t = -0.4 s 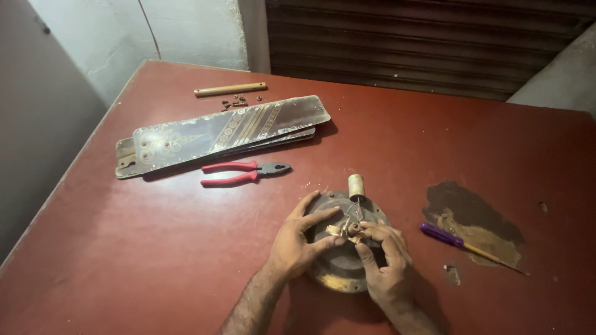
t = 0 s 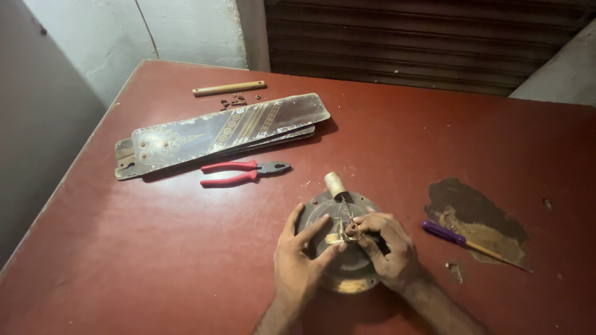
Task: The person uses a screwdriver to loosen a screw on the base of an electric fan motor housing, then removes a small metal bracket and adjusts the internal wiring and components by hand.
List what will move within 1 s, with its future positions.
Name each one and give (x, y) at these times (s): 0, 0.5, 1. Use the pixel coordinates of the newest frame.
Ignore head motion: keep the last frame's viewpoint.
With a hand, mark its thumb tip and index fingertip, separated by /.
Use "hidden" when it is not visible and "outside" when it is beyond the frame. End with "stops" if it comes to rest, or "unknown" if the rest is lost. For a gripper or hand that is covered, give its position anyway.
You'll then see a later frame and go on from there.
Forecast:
left hand: (342, 249)/(326, 217) (343, 270)/(320, 242) (351, 291)/(329, 260)

